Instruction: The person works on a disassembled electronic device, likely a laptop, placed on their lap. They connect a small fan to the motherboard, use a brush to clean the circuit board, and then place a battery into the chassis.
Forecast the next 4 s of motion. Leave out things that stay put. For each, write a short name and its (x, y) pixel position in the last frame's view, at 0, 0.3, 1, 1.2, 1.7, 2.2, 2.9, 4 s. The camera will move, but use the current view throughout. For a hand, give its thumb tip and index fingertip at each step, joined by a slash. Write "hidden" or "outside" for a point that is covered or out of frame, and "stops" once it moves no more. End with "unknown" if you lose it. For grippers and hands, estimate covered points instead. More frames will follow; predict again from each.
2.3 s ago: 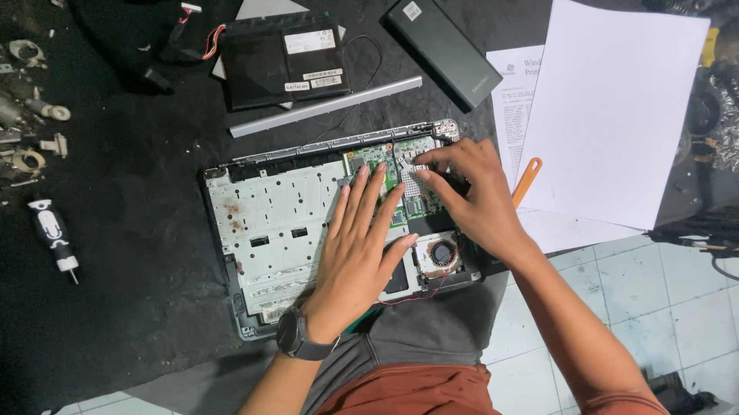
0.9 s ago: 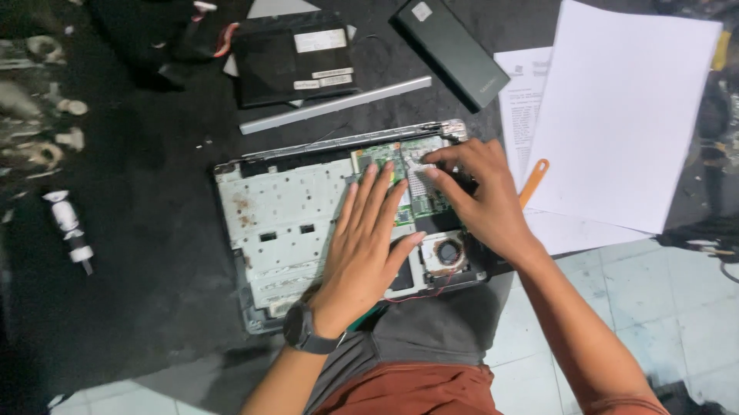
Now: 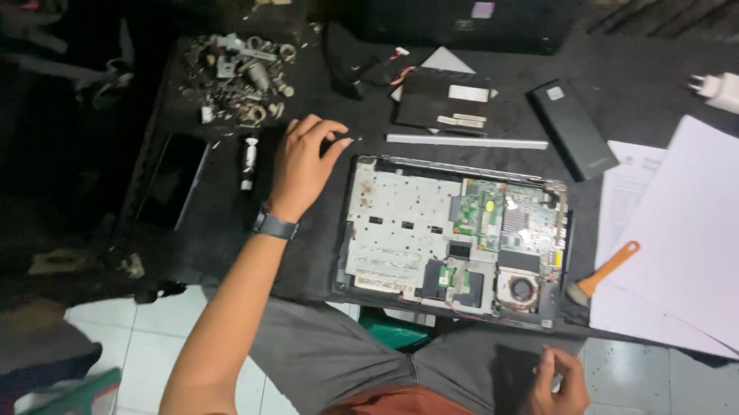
slim black screwdriver: hidden hidden (580, 231) (580, 231) (572, 230) (679, 272) (633, 381) (686, 326)
tiny screw: (359, 139) hidden hidden hidden (450, 257) (466, 286) (489, 326) hidden
left hand: (345, 141)/(346, 133) (354, 140)/(353, 138) (351, 128)/(349, 132) (365, 154)/(367, 156) (442, 261)/(429, 225) (479, 305)/(480, 281) (492, 329)/(485, 302) (508, 281)/(509, 258)
right hand: (550, 350)/(543, 349) (580, 358)/(576, 352) (583, 246)/(584, 225) (578, 246)/(585, 245) (569, 247)/(579, 266) (657, 283)/outside (585, 369)/(562, 345) (619, 313)/(636, 298)

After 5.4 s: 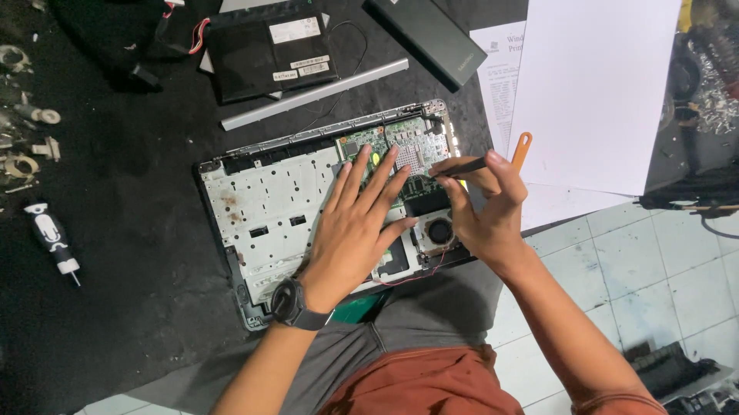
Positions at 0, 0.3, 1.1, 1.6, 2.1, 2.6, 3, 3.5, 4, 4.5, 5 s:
slim black screwdriver: (464, 168) (458, 175) (453, 182) (461, 185) (459, 171) (467, 171) (456, 178) (455, 175) (448, 180) (457, 179) (456, 178)
left hand: (417, 223)/(411, 163) (417, 224)/(411, 163) (416, 224)/(410, 163) (417, 220)/(409, 162) (417, 222)/(410, 163) (417, 221)/(411, 164) (418, 224)/(410, 164) (418, 223)/(407, 169) (308, 175)/(307, 156) (187, 138)/(177, 142) (191, 136)/(178, 141)
right hand: (447, 178)/(482, 163) (434, 186)/(476, 174) (427, 185)/(486, 184) (445, 183)/(489, 196) (451, 182)/(487, 164) (448, 187)/(497, 172) (445, 189)/(478, 180) (439, 185)/(459, 180) (447, 187)/(470, 186) (453, 180)/(477, 188) (462, 182)/(503, 193)

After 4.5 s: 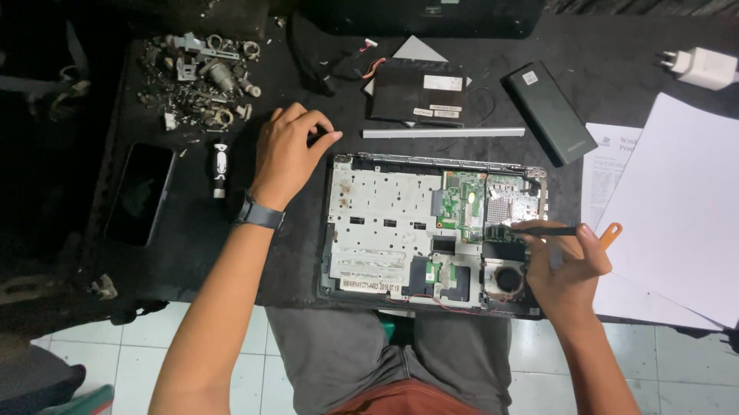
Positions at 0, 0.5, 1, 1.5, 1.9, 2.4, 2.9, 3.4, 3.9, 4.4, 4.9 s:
slim black screwdriver: (547, 232) (549, 228) (666, 351) (631, 399) (632, 389) (630, 374) (597, 373) (621, 200) (550, 177) (518, 177) (525, 173)
tiny screw: hidden hidden hidden (505, 325) (505, 327) (508, 320) (503, 305) hidden hidden hidden hidden
left hand: (337, 134)/(328, 134) (340, 133)/(329, 134) (479, 285)/(498, 291) (495, 311)/(507, 333) (493, 312)/(514, 328) (498, 308)/(516, 325) (496, 301)/(516, 309) (509, 277)/(516, 222) (507, 272)/(507, 216) stops
right hand: (540, 234)/(567, 241) (550, 237)/(593, 248) (594, 326)/(592, 307) (563, 368)/(558, 349) (565, 362)/(559, 343) (565, 350)/(708, 413) outside/(550, 332) (582, 195)/(692, 202) (523, 184)/(596, 162) (503, 185)/(553, 156) (505, 183)/(555, 148)

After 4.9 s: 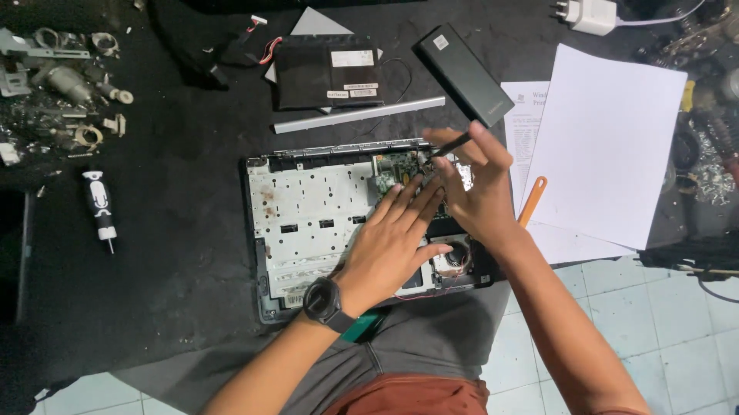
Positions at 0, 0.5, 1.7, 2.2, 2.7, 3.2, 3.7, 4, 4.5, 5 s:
slim black screwdriver: (451, 145) (445, 145) (446, 148) (441, 150) (440, 153) (439, 155) (533, 170) (502, 183) stops
left hand: (452, 249)/(442, 193) (450, 247)/(440, 194) (449, 245)/(442, 192) (451, 244)/(440, 194) (451, 243)/(440, 193) (449, 243)/(440, 193) (452, 257)/(453, 195) (357, 74)/(343, 40) (357, 75)/(339, 35) (369, 52)/(356, 33)
right hand: (434, 158)/(476, 115) (427, 160)/(473, 118) (436, 162)/(475, 120) (432, 161)/(456, 121) (433, 165)/(454, 129) (436, 164)/(455, 129) (527, 191)/(589, 141) (500, 206)/(540, 163) (498, 203)/(523, 171) (502, 199)/(512, 179)

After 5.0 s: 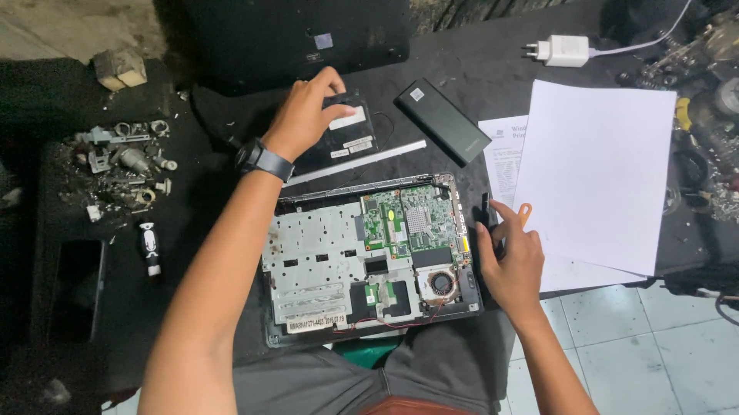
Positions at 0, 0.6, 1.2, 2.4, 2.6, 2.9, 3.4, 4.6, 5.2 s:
black laptop battery: (335, 130) (339, 151) outside (307, 285) (306, 285) (311, 287) stops
slim black screwdriver: (485, 212) (479, 230) stops
left hand: (352, 110)/(340, 98) (352, 112)/(346, 87) (308, 384)/(313, 381) (282, 302)/(265, 268) (280, 302)/(265, 265) (284, 302)/(270, 265) (289, 302)/(263, 246) (352, 287)/(337, 243) (352, 287)/(338, 242)
right hand: (482, 228)/(490, 209) (507, 227)/(507, 215) (474, 382)/(478, 361) (329, 277)/(331, 248) (334, 263)/(332, 249) (347, 267)/(348, 249) (383, 242)/(394, 239) (376, 250)/(382, 258) (375, 250)/(380, 259)

